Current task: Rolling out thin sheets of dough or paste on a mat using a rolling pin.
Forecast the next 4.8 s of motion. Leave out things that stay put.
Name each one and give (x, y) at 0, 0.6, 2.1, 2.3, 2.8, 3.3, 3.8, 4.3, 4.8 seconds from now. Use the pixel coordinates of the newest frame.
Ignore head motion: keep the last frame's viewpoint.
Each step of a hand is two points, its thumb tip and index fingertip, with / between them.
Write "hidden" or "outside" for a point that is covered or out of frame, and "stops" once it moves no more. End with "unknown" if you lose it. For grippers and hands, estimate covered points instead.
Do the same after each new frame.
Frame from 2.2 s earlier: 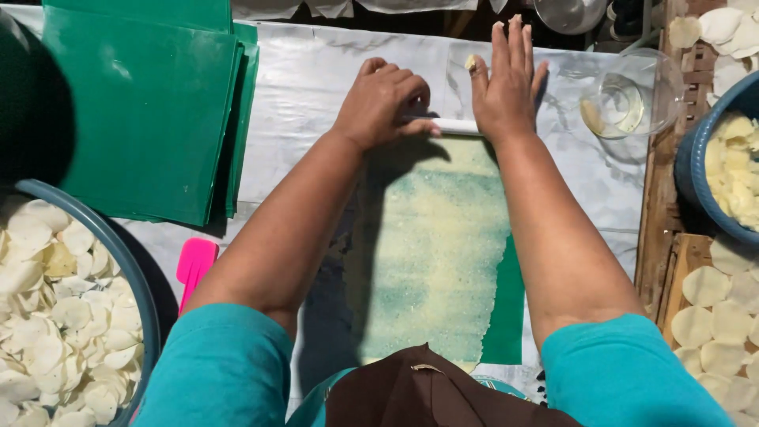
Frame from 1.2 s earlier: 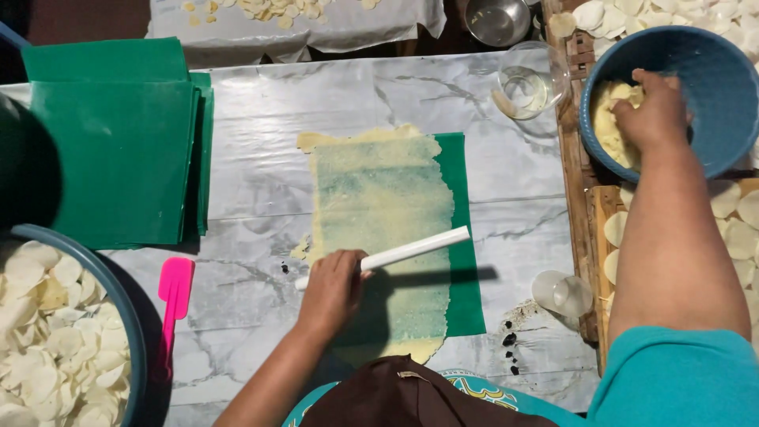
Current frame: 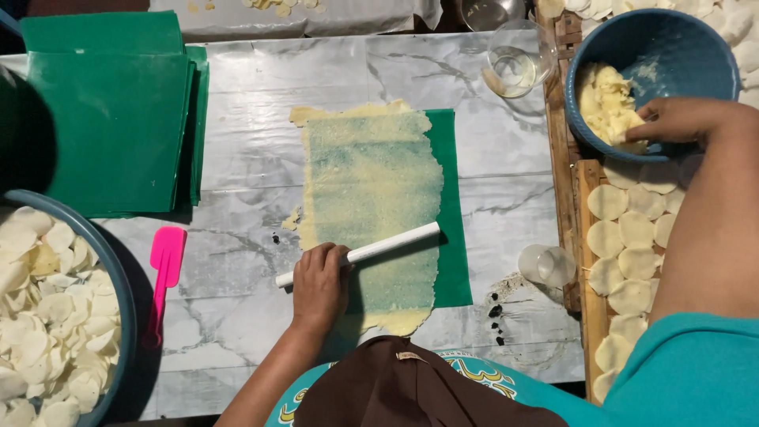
white rolling pin: (358, 254) (355, 249) (394, 230) (414, 219) (420, 219) (424, 210) (430, 230) (429, 234) (425, 245)
yellow dough lump: hidden (644, 116) (442, 227) stops
left hand: (343, 267)/(345, 252) (344, 262)/(341, 248) (389, 237)/(385, 224) (405, 223)/(410, 207) (421, 218)/(410, 184) (414, 215)/(427, 191) (414, 211)/(398, 180) (420, 229)/(406, 196) (398, 246)/(399, 236)
right hand: (621, 138)/(637, 122) (623, 138)/(661, 101) (475, 239)/(462, 206) (460, 228)/(459, 199) (460, 204)/(477, 173) (459, 215)/(484, 181) (461, 215)/(480, 187) (462, 233)/(472, 205) (483, 258)/(466, 238)

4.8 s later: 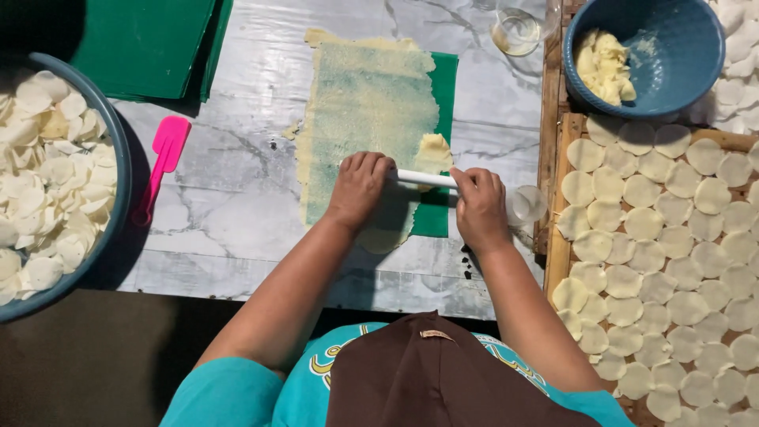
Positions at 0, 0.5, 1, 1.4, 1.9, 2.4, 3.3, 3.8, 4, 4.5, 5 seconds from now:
white rolling pin: (413, 177) (414, 167) (420, 175) (424, 141) (423, 139) (421, 167) (422, 124) (429, 114) (426, 122) (426, 139) (421, 159)
left hand: (388, 174)/(390, 165) (402, 157)/(395, 128) (373, 171)/(387, 160) (404, 114)/(393, 89) (399, 117)/(388, 88) (375, 163)/(388, 149) (398, 106)/(395, 78) (401, 74)/(392, 46) (401, 87)/(392, 59) (397, 85)/(384, 57) (395, 146)/(388, 118)
right hand: (465, 197)/(452, 173) (440, 163)/(458, 135) (461, 194)/(459, 172) (450, 127)/(475, 104) (448, 120)/(471, 97) (465, 185)/(458, 166) (454, 110)/(473, 92) (459, 79)/(480, 63) (455, 95)/(477, 76) (475, 99)/(492, 86) (451, 156)/(476, 133)

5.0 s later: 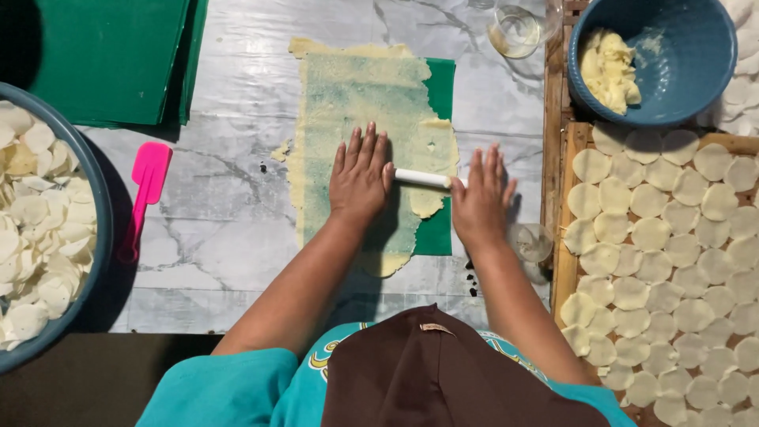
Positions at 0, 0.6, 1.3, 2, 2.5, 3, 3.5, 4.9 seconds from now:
white rolling pin: (421, 178) (426, 172) (416, 182) (417, 207) (414, 218) (412, 242) (411, 268) (409, 109)
small frosted plastic cup: (531, 242) (523, 160) (529, 140) stops
left hand: (393, 166)/(383, 135) (394, 147)/(383, 120) (392, 159)/(382, 123) (393, 190)/(384, 154) (387, 187)/(376, 153) (387, 236)/(381, 203) (371, 262)/(380, 252) (393, 103)/(377, 67)
right hand: (453, 176)/(477, 150) (511, 177)/(516, 169) (438, 176)/(454, 146) (442, 197)/(454, 166) (445, 195)/(462, 166) (447, 249)/(460, 219) (459, 279)/(452, 262) (431, 116)/(454, 83)

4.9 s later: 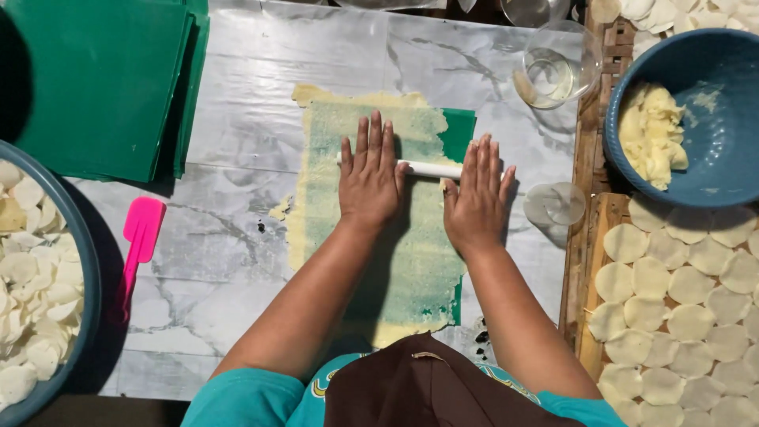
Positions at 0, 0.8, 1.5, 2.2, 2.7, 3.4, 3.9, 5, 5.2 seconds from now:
white rolling pin: (422, 168) (424, 142) (426, 144) (424, 147) (415, 127) (373, 141) (370, 167) (418, 166) (416, 178)
elongated yellow dough piece: hidden hidden (670, 146) (676, 149) (732, 109) (569, 161) (452, 177) (449, 162) (449, 162)
left hand: (404, 161)/(388, 121) (407, 103)/(386, 64) (404, 107)/(381, 70) (407, 148)/(408, 134) (397, 139)/(390, 122) (354, 158)/(347, 144) (358, 178)/(353, 164) (417, 166)/(411, 126) (392, 179)/(396, 167)
right hand: (446, 179)/(473, 142) (513, 129)/(519, 94) (657, 145)/(681, 148) (651, 152)/(688, 143) (740, 100)/outside (583, 163)/(606, 98) (480, 182)/(499, 151) (455, 151)/(483, 115) (457, 191)/(480, 154)

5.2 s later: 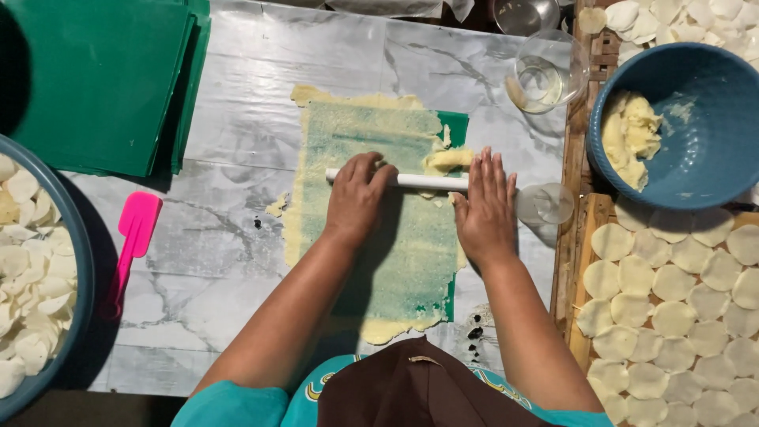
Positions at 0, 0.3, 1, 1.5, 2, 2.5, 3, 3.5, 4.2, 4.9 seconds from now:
white rolling pin: (412, 180) (424, 155) (425, 165) (428, 147) (430, 167) (424, 135) (428, 120) (433, 112) (442, 129) (426, 172)
left hand: (388, 181)/(392, 169) (401, 157)/(406, 144) (412, 183)/(411, 147) (384, 154)/(391, 136) (396, 171)/(401, 146) (401, 90)/(383, 54) (405, 89)/(393, 60) (414, 85)/(402, 63) (400, 126)/(406, 113) (395, 140)/(390, 103)
right hand: (451, 193)/(474, 157) (469, 171)/(486, 138) (451, 194)/(479, 156) (481, 168)/(472, 142) (455, 181)/(481, 145) (447, 111)/(467, 80) (448, 110)/(472, 81) (489, 134)/(479, 109) (501, 157)/(494, 133) (455, 155)/(475, 124)

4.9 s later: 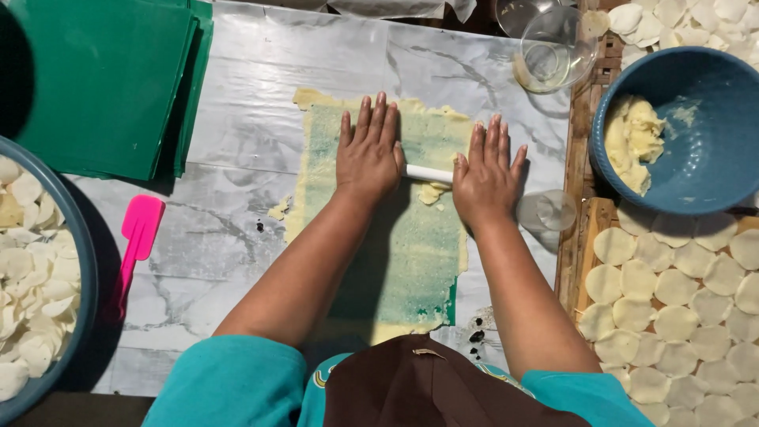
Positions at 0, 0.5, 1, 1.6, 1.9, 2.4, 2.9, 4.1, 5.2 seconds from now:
white rolling pin: (429, 174) (425, 194) (414, 223) (418, 235) (416, 250) (418, 260) (413, 288) (415, 319) (422, 258)
left hand: (398, 143)/(393, 106) (400, 136)/(381, 100) (384, 208)/(378, 170) (391, 198)/(379, 158) (386, 240)/(379, 202) (392, 223)/(382, 184) (390, 282)/(384, 243) (393, 305)/(385, 266) (405, 243)/(392, 208)
right hand: (458, 158)/(479, 127) (465, 156)/(481, 127) (449, 222)/(469, 189) (444, 209)/(462, 174) (446, 243)/(460, 210) (445, 231)/(461, 196) (447, 285)/(464, 251) (454, 315)/(457, 281) (452, 249)/(475, 217)

